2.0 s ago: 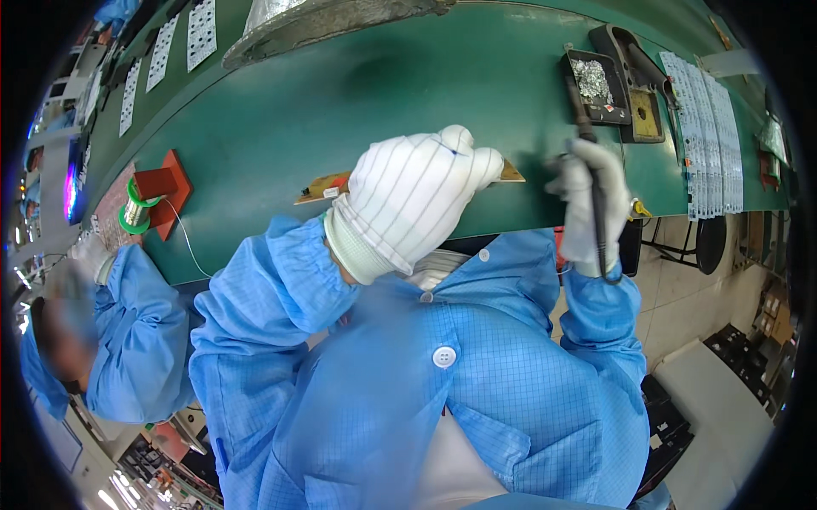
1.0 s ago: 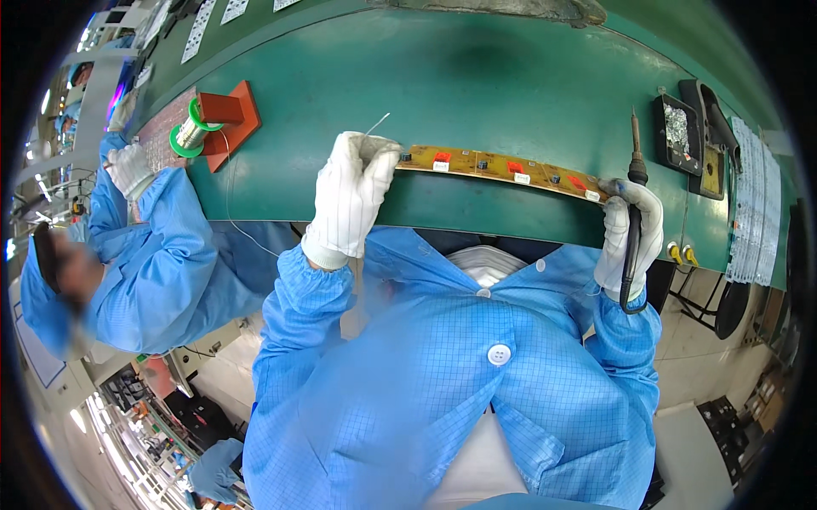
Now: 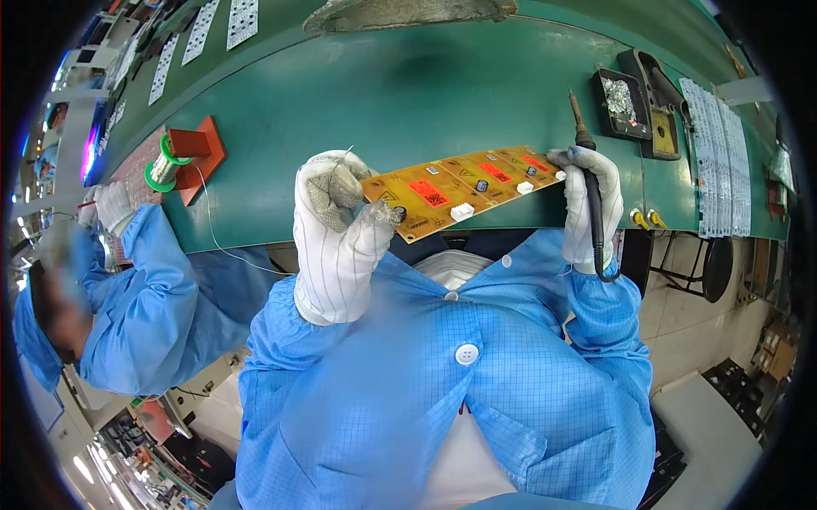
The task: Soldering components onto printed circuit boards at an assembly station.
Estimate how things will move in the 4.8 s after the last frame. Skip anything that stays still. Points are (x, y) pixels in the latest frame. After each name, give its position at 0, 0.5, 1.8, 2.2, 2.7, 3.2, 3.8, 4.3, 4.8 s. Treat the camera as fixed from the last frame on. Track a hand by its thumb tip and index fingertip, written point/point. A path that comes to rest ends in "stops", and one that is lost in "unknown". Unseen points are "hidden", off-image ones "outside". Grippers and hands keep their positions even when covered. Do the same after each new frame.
soldering iron: (588, 166) (593, 169) (624, 168) (616, 193) (607, 166) (622, 174) (635, 156) (715, 200) (690, 120)
solder wire: (342, 157) (327, 147) (325, 141) (206, 232) (391, 143) (262, 260) outside (343, 116) (177, 101)
circuit board panel: (470, 186) (463, 170) (485, 155) (474, 167) (487, 160) (338, 146) outside outside (258, 47)
left hand: (391, 210)/(352, 174) (364, 170)/(350, 153) (374, 177)/(352, 161) (369, 170)/(356, 149) (402, 159)/(379, 152) (260, 146)/(252, 163) outside outside (210, 100)/(204, 93)
right hand: (574, 170)/(574, 151) (578, 173)/(583, 152) (598, 177)/(616, 158) (580, 195)/(605, 175) (579, 173)/(592, 150) (599, 168)/(609, 146) (609, 160)/(621, 148) (698, 183)/(698, 171) (700, 130)/(691, 122)

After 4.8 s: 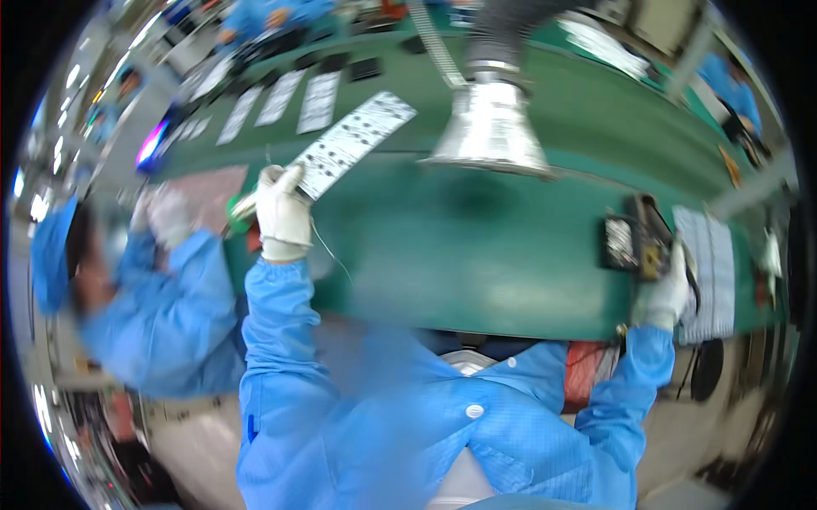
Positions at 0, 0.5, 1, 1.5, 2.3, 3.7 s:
solder wire: (269, 161) (382, 280) (487, 254) (489, 256) (485, 239) (442, 221)
circuit board panel: (347, 144) (458, 315) (494, 286) (485, 309) (492, 298) (462, 266)
small white circuit board: hidden hidden hidden (573, 291) (561, 263) (590, 157)
left hand: (298, 175)/(293, 165) (394, 306)/(385, 288) (500, 283)/(462, 265) (484, 301)/(492, 282) (501, 270)/(464, 262) (451, 246)/(434, 244)
right hand: (677, 248)/(671, 242) (537, 305)/(520, 285) (523, 287)/(532, 268) (577, 275)/(565, 257) (556, 278)/(554, 249) (593, 158)/(595, 156)

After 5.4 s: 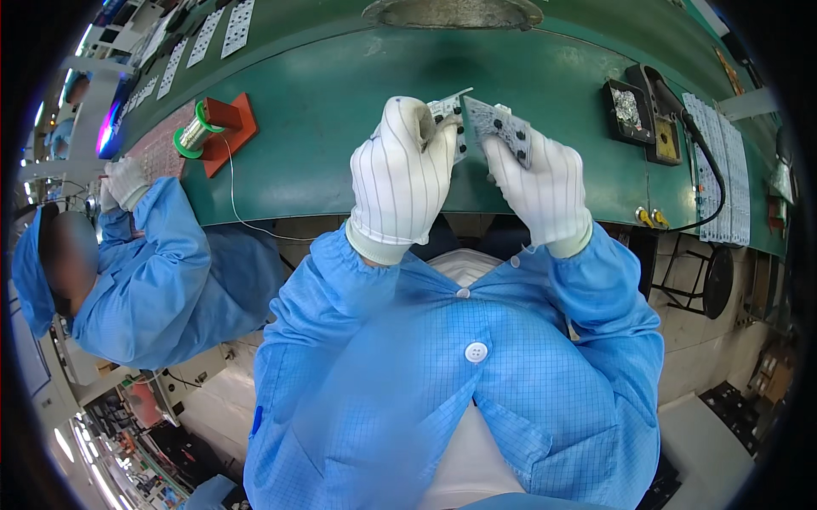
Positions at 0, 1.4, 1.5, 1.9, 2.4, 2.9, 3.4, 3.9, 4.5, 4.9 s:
solder wire: (449, 98) (386, 70) (404, 73) (430, 88) (410, 73) (403, 65) (434, 96) (262, 224) (262, 36) outside
circuit board panel: (440, 127) (441, 124) (456, 132) (469, 149) (464, 134) (450, 129) (469, 117) (469, 145) (302, 44) outside
small white circuit board: (498, 130) (551, 127) (551, 123) (548, 141) (543, 128) (550, 114) (540, 114) (515, 117) (615, 32) outside
left hand: (453, 129)/(422, 120) (437, 104)/(405, 109) (443, 113)/(429, 120) (454, 140)/(450, 133) (446, 132)/(434, 126) (442, 123)/(415, 102) (464, 146)/(429, 124) (456, 155)/(452, 137) (305, 56)/(297, 53) (326, 4)/(318, 3)
right hand: (495, 145)/(509, 121) (546, 141)/(525, 121) (552, 132)/(528, 118) (551, 161)/(541, 140) (532, 149)/(525, 123) (542, 135)/(532, 115) (524, 134)/(520, 118) (536, 109)/(519, 101) (615, 27)/(619, 28) (568, 3)/(589, 4)

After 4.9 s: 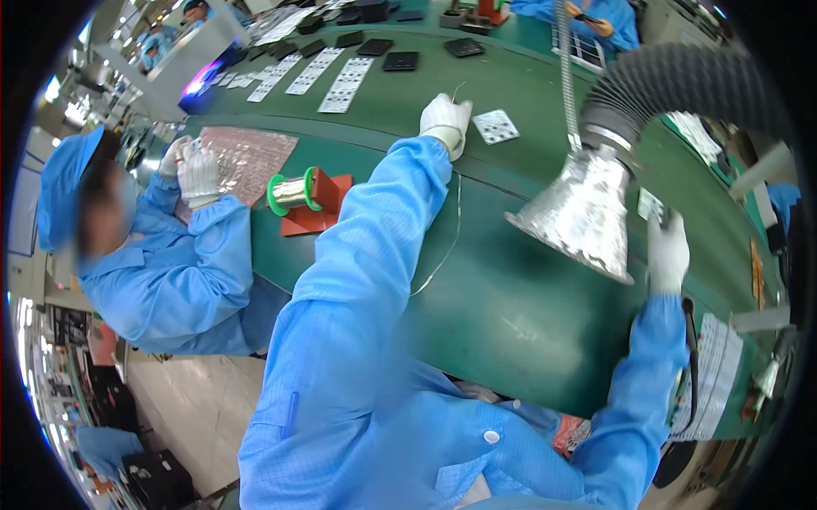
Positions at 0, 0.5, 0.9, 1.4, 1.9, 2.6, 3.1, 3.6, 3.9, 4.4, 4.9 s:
solder wire: (456, 92) (411, 198) (432, 179) (456, 227) (508, 348) (538, 327) (506, 356) (334, 313) (416, 278) (459, 299) (448, 286)
small white circuit board: (651, 207) (651, 207) (651, 207) (651, 207) (651, 207) (651, 207) (651, 207) (651, 207) (639, 190) (724, 229) (579, 411)
circuit board panel: (346, 84) (349, 74) (349, 38) (561, 435) (560, 430) (545, 400) (580, 367) (508, 320) (478, 300) (514, 352) (523, 389)
left hand: (454, 111)/(447, 105) (358, 96)/(328, 99) (375, 61)/(361, 72) (422, 388)/(468, 333) (483, 378)/(474, 382) (531, 380)/(506, 348) (525, 378)/(496, 362) (470, 315)/(468, 323) (460, 322)/(480, 317) (480, 359)/(494, 349) (484, 367)/(495, 351)
right hand: (652, 214)/(668, 214) (607, 330)/(607, 327) (607, 322)/(608, 314) (641, 395)/(614, 354) (597, 402)/(593, 374) (584, 383)/(573, 376) (613, 385)/(613, 364) (682, 286)/(670, 271) (636, 191)/(651, 199) (714, 233)/(713, 212) (581, 416)/(587, 412)

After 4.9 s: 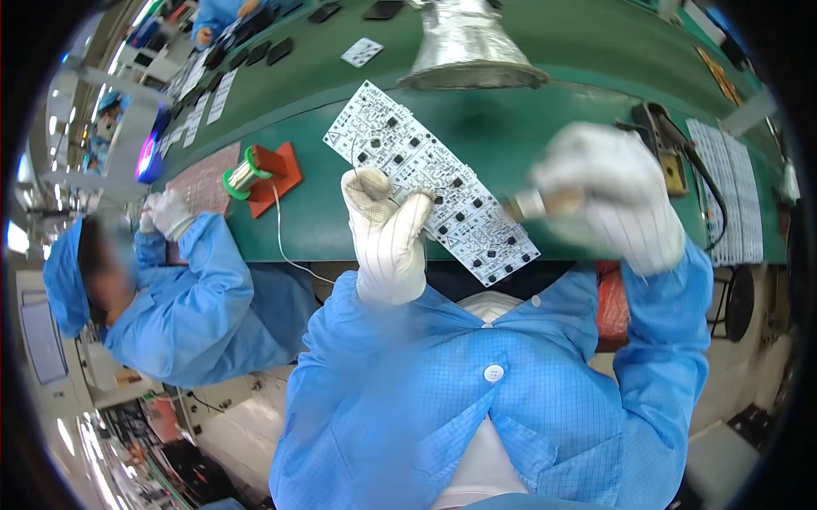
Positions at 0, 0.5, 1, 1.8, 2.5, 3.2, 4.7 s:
solder wire: (354, 156) (296, 256) (299, 251) (377, 142) (385, 137) (410, 147) (411, 205)
small white circuit board: (543, 204) (503, 120) (527, 152) (514, 226) (476, 220) (452, 265) hidden
circuit board panel: (431, 182) (441, 174) (419, 157) (447, 170) (436, 193) (438, 209) (420, 147)
left hand: (436, 220)/(430, 193) (431, 185)/(381, 167) (399, 162)/(351, 152) (444, 173)/(393, 161) (408, 153)/(419, 159) (438, 178)/(431, 184) (401, 164)/(390, 134)
right hand: (542, 203)/(536, 188) (520, 144)/(514, 129) (551, 164)/(541, 146) (530, 231)/(520, 214) (478, 215)/(471, 212) (469, 233)/(466, 222) (510, 164)/(491, 155)

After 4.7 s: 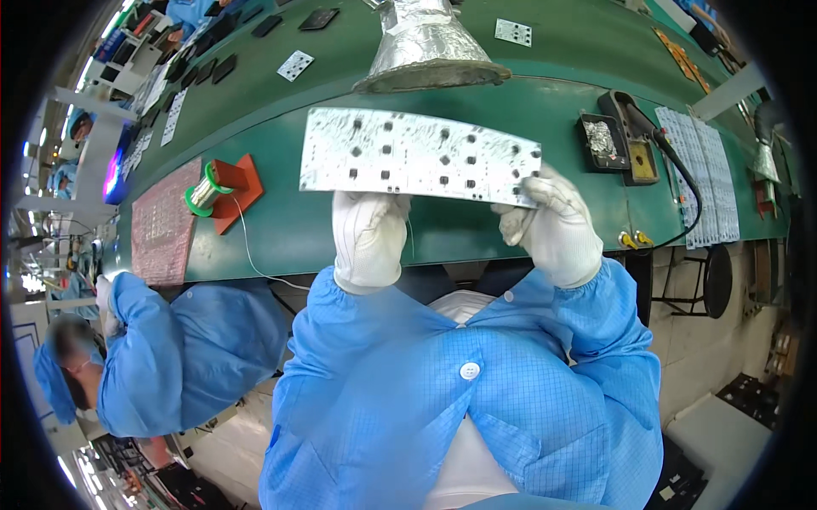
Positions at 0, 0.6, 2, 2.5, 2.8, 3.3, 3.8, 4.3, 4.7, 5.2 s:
solder wire: (410, 229) (338, 153) (405, 135) (419, 135) (421, 135) (440, 168) (365, 122) (320, 143) (419, 153) (366, 137)
circuit board panel: (419, 156) (410, 193) (399, 190) (415, 191) (413, 192) (406, 206) (357, 166) (459, 178) (445, 194) (436, 198)
small white circuit board: hidden hidden (550, 161) (547, 161) (566, 143) (559, 107) (534, 24) stops
small white circuit board: hidden hidden hidden hidden hidden hidden hidden hidden (507, 194) (535, 179)
left hand: (397, 179)/(377, 139) (404, 199)/(408, 176) (436, 219)/(441, 191) (434, 213)/(438, 181) (430, 221)/(433, 178) (428, 248)/(435, 223) (382, 213)/(386, 168) (317, 183)/(348, 151) (450, 200)/(418, 192) (438, 201)/(401, 174)
right hand: (530, 178)/(503, 165) (493, 204)/(495, 174) (541, 177)/(542, 149) (546, 179)/(550, 158) (558, 163)/(566, 149) (554, 133)/(561, 119) outside (522, 190)/(512, 172) (497, 195)/(517, 184) (542, 170)/(532, 165)

